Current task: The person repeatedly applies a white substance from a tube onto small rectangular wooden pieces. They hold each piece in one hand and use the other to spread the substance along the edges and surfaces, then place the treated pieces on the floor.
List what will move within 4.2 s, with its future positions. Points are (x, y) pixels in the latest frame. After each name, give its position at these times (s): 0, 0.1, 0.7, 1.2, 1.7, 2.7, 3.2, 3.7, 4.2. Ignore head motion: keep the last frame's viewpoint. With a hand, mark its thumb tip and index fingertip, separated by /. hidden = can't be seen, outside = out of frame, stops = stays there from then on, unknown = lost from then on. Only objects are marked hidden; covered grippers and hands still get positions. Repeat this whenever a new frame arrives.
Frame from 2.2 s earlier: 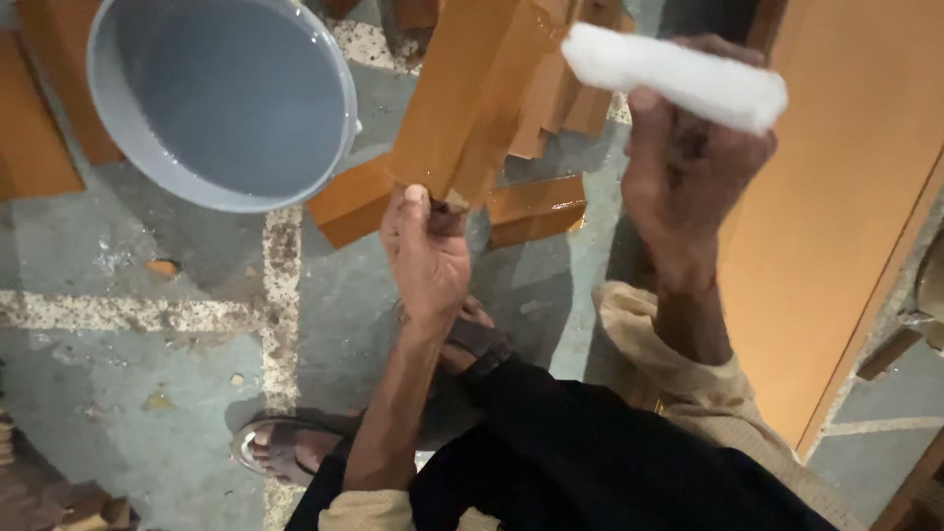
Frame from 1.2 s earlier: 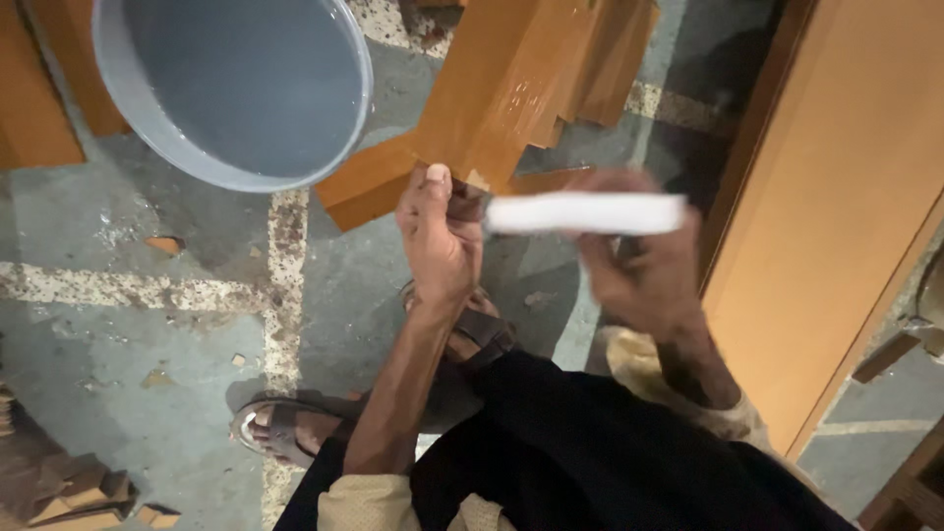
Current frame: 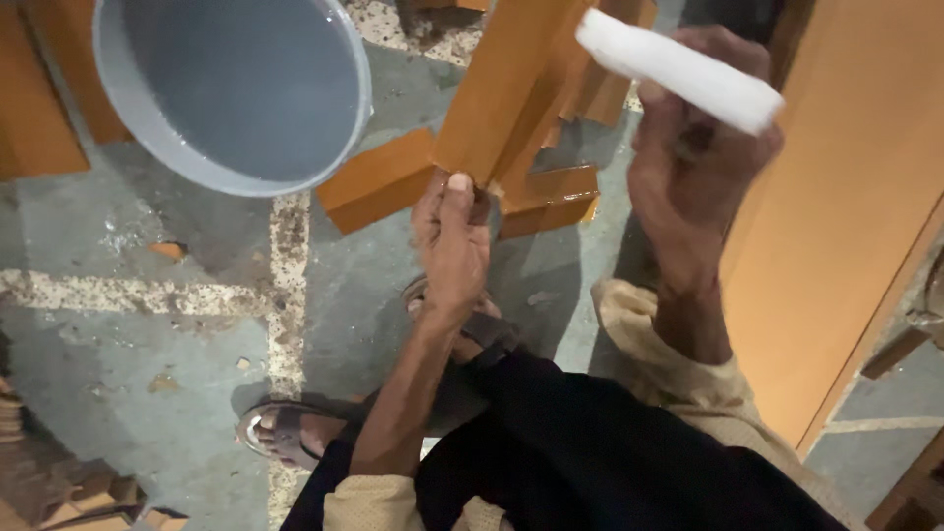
white foam applicator block: (679, 71) (650, 74) (646, 158) (652, 80) (639, 99) (741, 104) (366, 103) (308, 80) (421, 63)
brown angled wooden piece: (509, 81) (501, 84) (491, 74) outside (148, 257) stops
brown angled wooden piece: (562, 91) (562, 91) (562, 91) (562, 91) (562, 91) (533, 80) (531, 138) (531, 121) (495, 173)
left hand: (458, 188)/(472, 164) (457, 185)/(474, 158) (441, 186)/(462, 175) outside (87, 310)/(54, 304) (523, 120)/(522, 154) (499, 161)/(492, 150) (495, 156)/(487, 132) (447, 157)/(478, 157)
right hand: (650, 82)/(666, 62) (626, 83)/(642, 51) (624, 186)/(638, 165) (679, 126)/(660, 138) (639, 130)/(643, 110) (707, 116)/(742, 92) (378, 125)/(362, 82) (363, 74)/(367, 47) (449, 17)/(448, 25)

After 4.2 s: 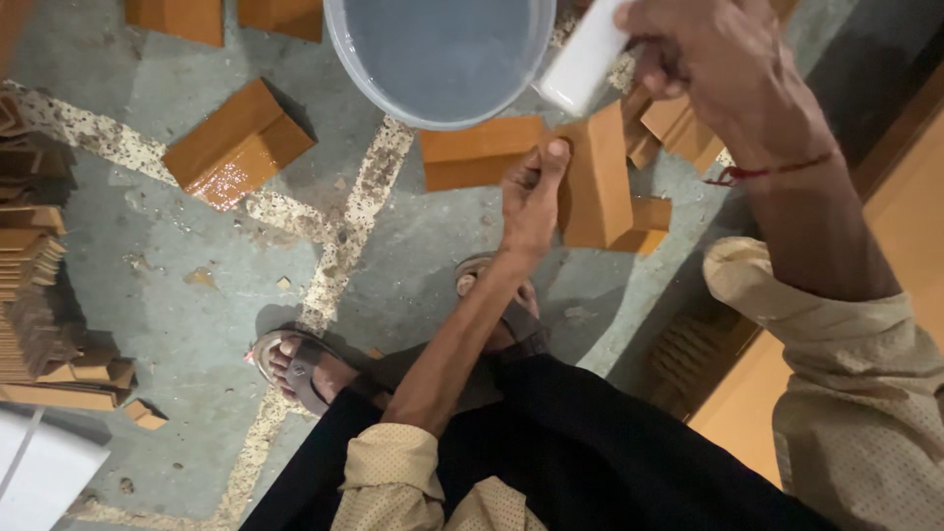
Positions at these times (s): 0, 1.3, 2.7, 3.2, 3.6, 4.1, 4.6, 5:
white foam applicator block: (593, 47) (761, 172) (761, 270) (682, 309) (747, 188) (763, 189) (855, 258) (797, 216)
brown angled wooden piece: (593, 174) (616, 201) (593, 176) (593, 154) (597, 153) (576, 148) (572, 87) (602, 114)
left hand: (559, 144)/(582, 155) (581, 168)/(601, 174) (532, 145)/(525, 192) (524, 125)/(530, 163) (533, 134)/(543, 163) (484, 125)/(514, 155) (532, 126)/(517, 126) (565, 174)/(563, 168)
right hand: (639, 15)/(634, 22) (724, 178)/(758, 156) (739, 297)/(746, 272) (690, 329)/(665, 282) (723, 244)/(730, 192) (745, 235)/(760, 167) (795, 258)/(837, 237) (755, 215)/(810, 201)

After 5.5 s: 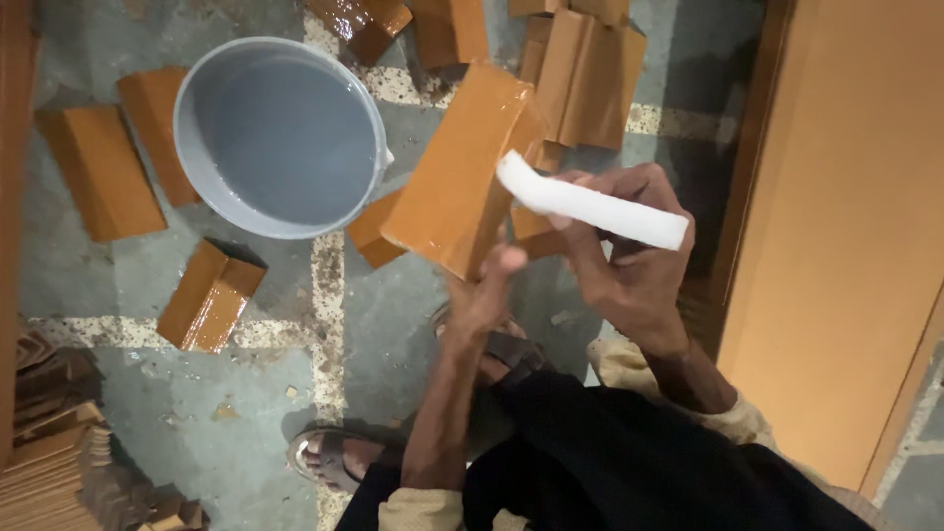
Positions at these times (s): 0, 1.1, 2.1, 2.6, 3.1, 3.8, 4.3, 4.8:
white foam applicator block: (593, 205) (480, 174) (434, 93) (591, 124) (702, 100) (698, 93) (642, 145) (616, 155)
brown angled wooden piece: (465, 170) (517, 113) (501, 126) (490, 125) (497, 132) (516, 99) (539, 79) (523, 92)
left hand: (509, 246)/(505, 213) (500, 198)/(509, 173) (477, 185)/(485, 174) (459, 218)/(477, 211) (460, 228)/(475, 208) (473, 192)/(488, 180) (481, 169)/(502, 153) (475, 181)/(495, 169)
right hand: (559, 211)/(585, 193) (432, 181)/(430, 148) (449, 121)/(444, 111) (576, 121)/(602, 109) (655, 106)/(707, 89) (652, 115)/(693, 86) (612, 155)/(629, 123) (592, 164)/(614, 129)

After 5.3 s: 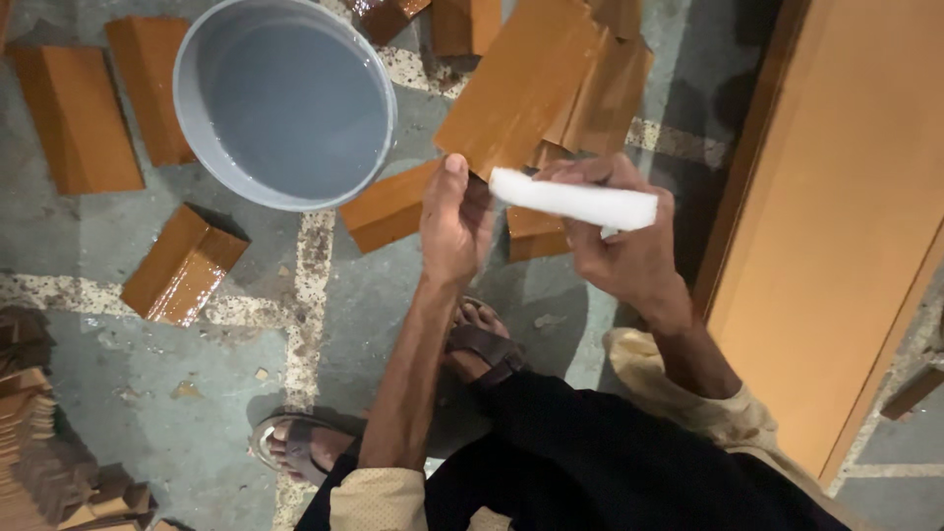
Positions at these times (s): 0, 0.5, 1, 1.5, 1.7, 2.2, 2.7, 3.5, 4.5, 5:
white foam applicator block: (574, 199) (569, 205) (608, 107) (554, 123) (647, 75) (536, 133) (582, 119) (599, 174) (573, 162) (583, 147)
brown angled wooden piece: (519, 81) (513, 83) (537, 96) (538, 85) (526, 101) (514, 89) (486, 101) (489, 99) (492, 100) (501, 107)
left hand: (450, 164)/(477, 156) (461, 171)/(479, 185) (504, 185)/(514, 198) (506, 184)/(515, 176) (505, 188)/(518, 180) (496, 188)/(510, 184) (461, 180)/(470, 166) (443, 175)/(454, 167) (469, 182)/(485, 166) (481, 187)/(493, 163)
right hand: (565, 200)/(569, 184) (560, 196)/(558, 178) (572, 120)/(587, 99) (540, 148)/(538, 142) (614, 102)/(626, 89) (526, 160)/(531, 141) (565, 136)/(557, 123) (585, 177)/(589, 156) (554, 162)/(559, 150) (576, 146)/(579, 129)

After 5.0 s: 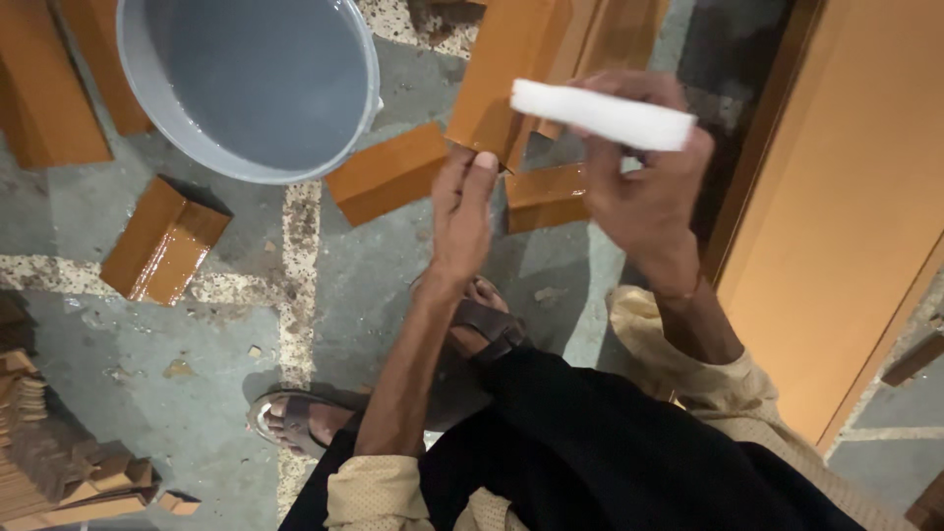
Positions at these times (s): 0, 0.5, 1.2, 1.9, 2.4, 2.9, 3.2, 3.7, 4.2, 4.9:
white foam applicator block: (602, 115) (615, 173) (594, 154) (614, 139) (694, 116) (788, 111) (779, 117) (400, 62) (275, 76) (473, 59)
brown angled wooden piece: (509, 66) (499, 66) (499, 82) (295, 284) (295, 272) stops
brown angled wooden piece: (581, 37) (581, 37) (581, 37) (581, 37) (581, 37) (581, 37) (609, 44) (526, 119) (501, 144) (461, 208)
left hand: (485, 158)/(499, 131) (456, 150)/(481, 136) (442, 160)/(468, 148) (240, 282)/(237, 267) (518, 224)/(477, 217) (560, 146)/(522, 108) (601, 99)/(553, 62) (515, 156)/(509, 155) (499, 154)/(480, 121) (419, 155)/(464, 141)
right hand: (594, 114)/(599, 94) (594, 165)/(592, 143) (575, 161)/(582, 140) (579, 148)/(594, 147) (658, 125)/(687, 106) (745, 121)/(776, 107) (738, 122)/(753, 113) (410, 95)/(411, 55) (305, 66)/(309, 39) (494, 9)/(500, 38)

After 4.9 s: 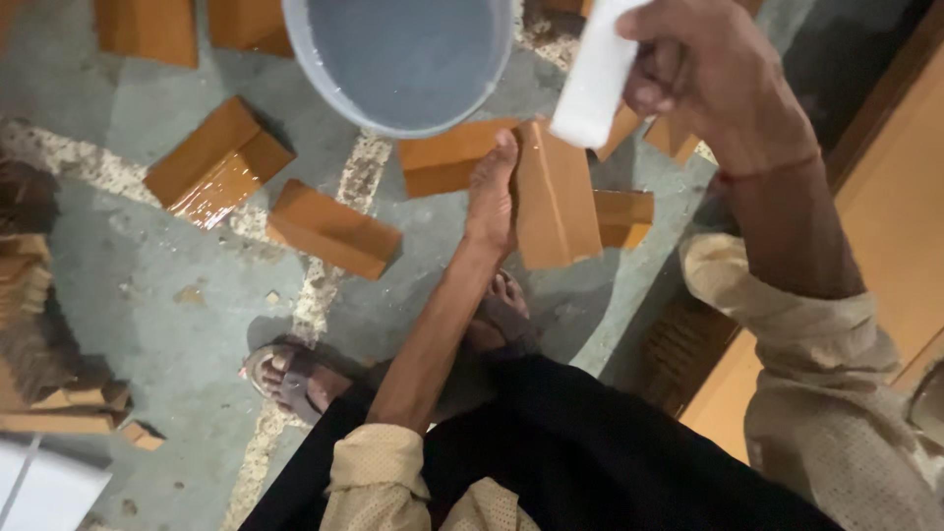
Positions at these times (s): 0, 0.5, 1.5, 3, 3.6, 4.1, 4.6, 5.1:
white foam applicator block: (602, 62) (641, 187) (686, 169) (649, 269) (657, 200) (722, 248) (650, 256) (812, 221)
brown angled wooden piece: (555, 195) (573, 204) (580, 209) (577, 181) (580, 181) (583, 162) (586, 159) (629, 99)
left hand: (500, 143)/(541, 141) (530, 148)/(563, 163) (550, 160)/(560, 176) (503, 139)/(521, 149) (514, 145)/(533, 147) (501, 130)/(513, 146) (496, 131)/(501, 120) (526, 165)/(510, 133)
right hand: (639, 21)/(633, 49) (635, 184)/(640, 151) (661, 167)/(683, 145) (646, 276)/(636, 250) (646, 221)/(648, 179) (693, 270)/(714, 240) (657, 278)/(643, 239) (778, 220)/(797, 204)

